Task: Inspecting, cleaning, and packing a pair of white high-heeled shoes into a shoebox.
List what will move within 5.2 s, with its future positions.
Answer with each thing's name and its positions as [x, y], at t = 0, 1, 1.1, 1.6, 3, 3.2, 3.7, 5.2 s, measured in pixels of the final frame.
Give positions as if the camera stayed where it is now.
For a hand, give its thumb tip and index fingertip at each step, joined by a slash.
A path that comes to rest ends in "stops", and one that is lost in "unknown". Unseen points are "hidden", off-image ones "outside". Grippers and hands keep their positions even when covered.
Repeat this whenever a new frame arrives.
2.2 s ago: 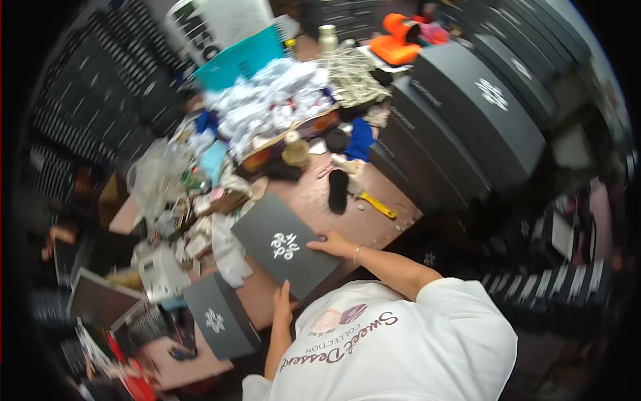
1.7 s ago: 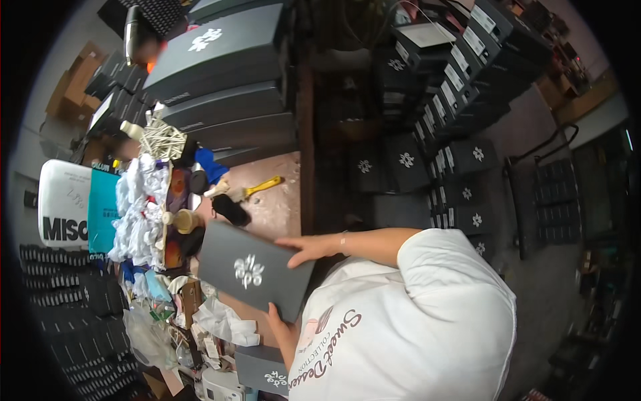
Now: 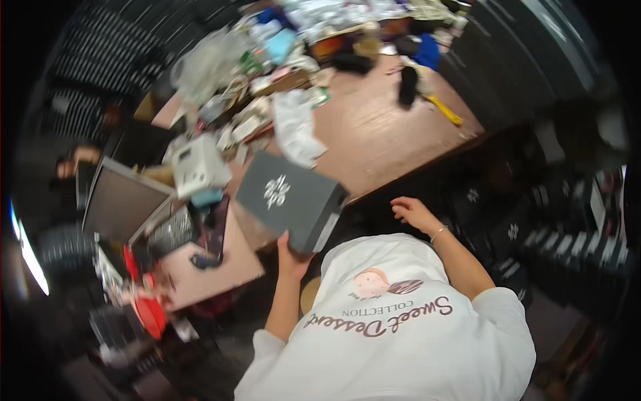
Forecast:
dark grey shoebox base with barcode label: [295, 205] [378, 151] [378, 153] [381, 168] [371, 137] [379, 131] [387, 105] [363, 91]
dark grey shoebox lid with white interior: [280, 193] [364, 132] [364, 134] [366, 151] [342, 126] [350, 119] [362, 93] [349, 79]
light blue label backing sheet: [281, 45] [281, 45] [281, 45] [281, 45] [281, 45] [281, 45] [281, 45] [330, 66]
left hand: [285, 228]/[300, 220] [338, 160]/[349, 159] [336, 161]/[349, 160] [331, 164]/[356, 165] [327, 157]/[361, 149] [331, 147]/[367, 148] [324, 110]/[304, 100] [314, 65]/[303, 41]
right hand: [395, 206]/[391, 203] [401, 183]/[398, 176] [401, 185]/[397, 177] [403, 190]/[401, 179] [394, 87]/[378, 92] [411, 89]/[391, 97] [415, 75]/[401, 74] [336, 48]/[332, 47]

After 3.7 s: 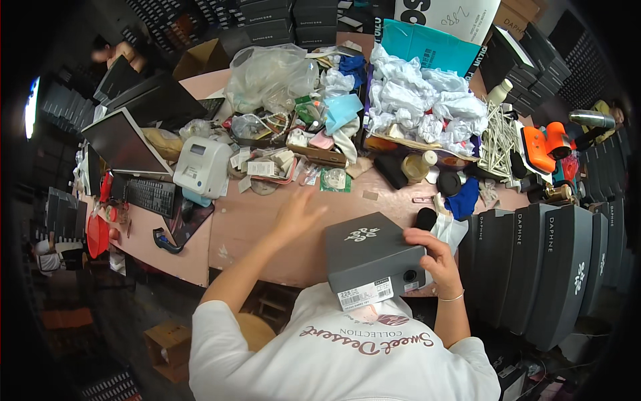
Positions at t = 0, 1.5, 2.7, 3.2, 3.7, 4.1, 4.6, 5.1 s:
dark grey shoebox base with barcode label: [375, 265] [365, 236] [365, 242] [368, 242] [386, 241] [393, 270] [373, 240] [347, 230]
dark grey shoebox lid with white interior: [364, 238] [363, 215] [360, 219] [362, 217] [381, 222] [385, 245] [368, 235] [315, 233]
light blue label backing sheet: [342, 111] [360, 178] [334, 133] [354, 106] [355, 125] stops
left hand: [328, 215]/[318, 189] [342, 179]/[350, 144] [332, 123]/[332, 123] [358, 126]/[352, 124] [330, 216]/[339, 215] [347, 267]/[337, 257] [345, 258]/[342, 259] [289, 238]/[285, 228]
right hand: [418, 256]/[410, 240] [374, 173]/[372, 168] [390, 230]/[393, 201] [393, 230]/[394, 201] [429, 196]/[400, 207] [417, 210]/[403, 219] [394, 232]/[391, 233] [329, 270]/[330, 264]

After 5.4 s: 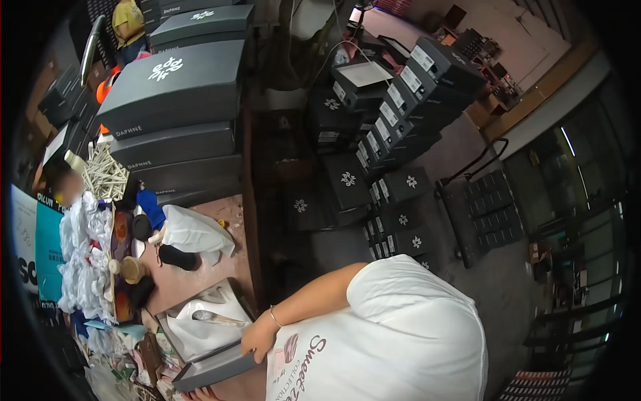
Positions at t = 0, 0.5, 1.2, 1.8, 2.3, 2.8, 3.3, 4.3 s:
dark grey shoebox lid with white interior: [216, 368] [228, 373] [230, 381] stops
white high-heeled shoe: [210, 317] [210, 317] [208, 314] [205, 319] [203, 317] [200, 339] [208, 349] [195, 396]
white tissue wrapping sheet: [198, 338] [198, 338] [198, 338] [198, 338] [198, 338] [198, 338] [198, 338] [225, 364]
crumpled paper shoe stuffing: hidden hidden hidden [202, 318] [193, 317] [194, 343] hidden hidden
left hand: [198, 371]/[195, 368] [198, 379]/[192, 383] [227, 318]/[207, 310] [232, 322]/[221, 319] [215, 335]/[207, 333] [192, 360]/[189, 331] [201, 358]/[203, 337] [225, 378]/[218, 372]
right hand: [264, 364]/[257, 355] [268, 377]/[265, 371] [246, 337]/[243, 336] [215, 311]/[212, 310] [202, 317]/[205, 309] [208, 340]/[193, 341] [198, 356]/[182, 349] [214, 355]/[200, 355]

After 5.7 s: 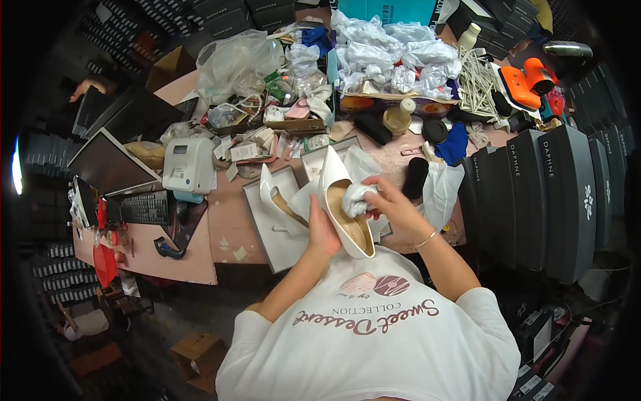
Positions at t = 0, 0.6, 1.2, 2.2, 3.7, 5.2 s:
white high-heeled shoe: [280, 203] [280, 203] [280, 203] [313, 214] [337, 243] [344, 216]
white high-heeled shoe: [346, 206] [352, 208] [333, 178] [357, 202] [343, 196] [343, 196]
left hand: [318, 197]/[345, 192] [346, 206]/[346, 197] [323, 191]/[328, 180] [318, 210]/[333, 224] [335, 210]/[360, 205] [347, 191]/[371, 193]
right hand: [362, 200]/[360, 188] [348, 204]/[355, 190] [339, 206]/[347, 169] [370, 234]/[356, 213] [361, 227]/[359, 213] [349, 223]/[356, 220]

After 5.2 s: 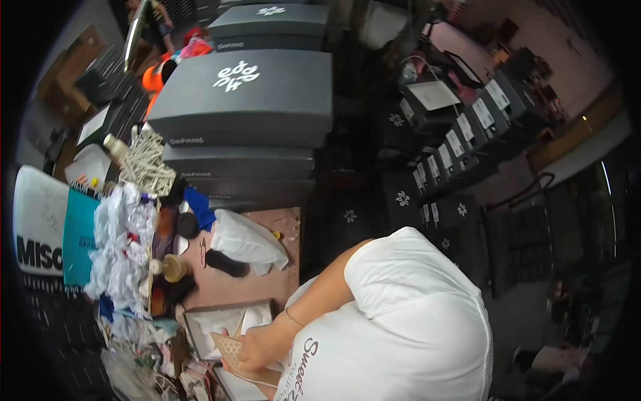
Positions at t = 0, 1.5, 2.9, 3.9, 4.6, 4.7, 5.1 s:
white high-heeled shoe: [240, 359] [260, 364] [277, 360] [230, 382] outside stops
white high-heeled shoe: [226, 350] [226, 350] [226, 350] [233, 338] [260, 366] [275, 359] [276, 362]
small yellow cleaning eraser: hidden [154, 228] [228, 362] hidden [255, 370] [234, 357] hidden
left hand: [221, 349]/[226, 325] [226, 371]/[225, 345] [232, 366]/[234, 339] [220, 390]/[212, 390] [228, 373]/[221, 347] [236, 362]/[230, 340] [237, 374]/[220, 353]
right hand: [248, 354]/[244, 349] [160, 238]/[148, 227] [255, 364]/[251, 364] [253, 329]/[247, 322] [248, 354]/[242, 355] [248, 355]/[247, 352] [241, 360]/[239, 357]

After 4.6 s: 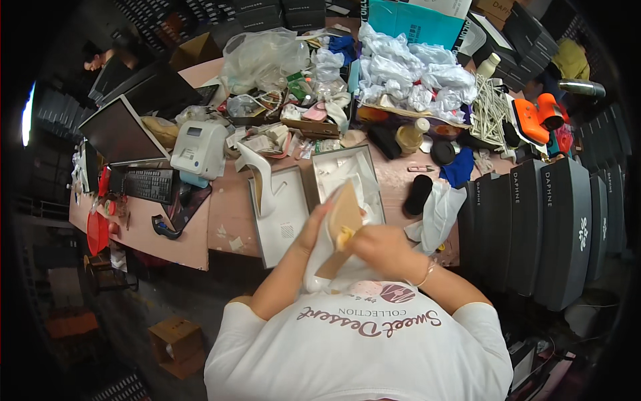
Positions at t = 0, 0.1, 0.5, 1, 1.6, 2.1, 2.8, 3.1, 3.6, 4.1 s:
white high-heeled shoe: [334, 236] [340, 251] [347, 254] [355, 248] [355, 244] [348, 254] [335, 247] [322, 228] [332, 235] [342, 204]
small yellow cleaning eraser: [345, 239] [355, 215] hidden hidden hidden [361, 214] [330, 242] [329, 247] [327, 255] hidden
left hand: [332, 202]/[355, 194] [343, 212]/[360, 205] [338, 217]/[356, 197] [337, 207]/[359, 198] [346, 204]/[369, 206] [339, 212]/[361, 210] [331, 207]/[360, 211] [300, 188]/[329, 189] [314, 194]/[342, 194] [306, 174]/[313, 167]
right hand: [366, 235]/[365, 228] [360, 232]/[364, 231] [356, 224]/[360, 223] [345, 220]/[348, 220] [363, 235]/[366, 236] [368, 253]/[370, 242] [356, 207]/[358, 209] [371, 192]/[373, 192] [345, 250]/[338, 246] [356, 235]/[347, 230]

